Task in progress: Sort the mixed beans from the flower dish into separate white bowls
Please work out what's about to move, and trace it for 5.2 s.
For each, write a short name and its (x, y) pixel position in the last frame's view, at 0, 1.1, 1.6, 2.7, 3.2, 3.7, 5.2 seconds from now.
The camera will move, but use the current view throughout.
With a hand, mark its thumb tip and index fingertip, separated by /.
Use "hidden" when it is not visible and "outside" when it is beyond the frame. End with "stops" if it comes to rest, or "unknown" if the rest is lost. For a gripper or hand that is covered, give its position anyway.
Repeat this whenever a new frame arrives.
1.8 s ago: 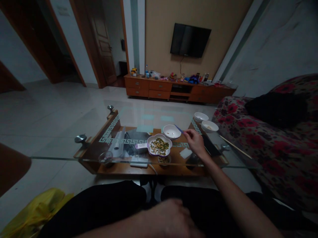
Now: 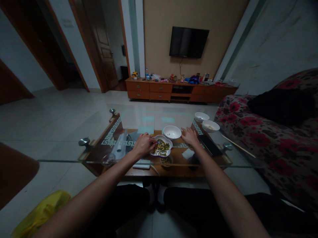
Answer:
purple tweezers: (155, 143) (157, 144) (162, 135) (160, 144) (164, 134) (162, 136) (155, 144)
left hand: (156, 144)/(156, 145) (157, 144)/(157, 145) (161, 136)/(161, 135) (159, 145)/(159, 145) (162, 135)/(163, 135) (160, 137)/(160, 136) (154, 145)/(154, 146)

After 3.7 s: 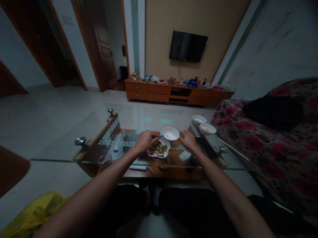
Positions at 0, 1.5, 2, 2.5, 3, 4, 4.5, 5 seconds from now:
purple tweezers: (160, 138) (152, 146) (161, 133) (156, 142) (152, 148) (152, 148) (153, 141) (150, 147)
left hand: (158, 139)/(158, 138) (152, 146)/(151, 147) (160, 135)/(160, 134) (157, 143)/(157, 142) (153, 148)/(151, 148) (152, 148)/(151, 149) (154, 141)/(154, 141) (149, 148)/(149, 149)

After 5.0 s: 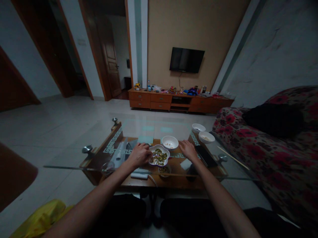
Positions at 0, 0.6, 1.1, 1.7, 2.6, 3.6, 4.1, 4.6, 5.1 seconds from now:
purple tweezers: (152, 155) (152, 156) (161, 145) (155, 155) (154, 156) (163, 144) (142, 137) (138, 141) (132, 147)
left hand: (150, 156)/(150, 157) (151, 157)/(150, 158) (160, 147)/(161, 145) (155, 156)/(155, 156) (155, 157)/(152, 159) (161, 145)/(161, 145) (142, 139)/(141, 140) unknown
right hand: (180, 145)/(180, 142) (180, 145)/(180, 141) (180, 145)/(180, 142) (180, 145)/(180, 142) (180, 145)/(180, 142) (180, 145)/(180, 142) (180, 145)/(179, 142) (183, 146)/(181, 143) (175, 149)/(176, 143)

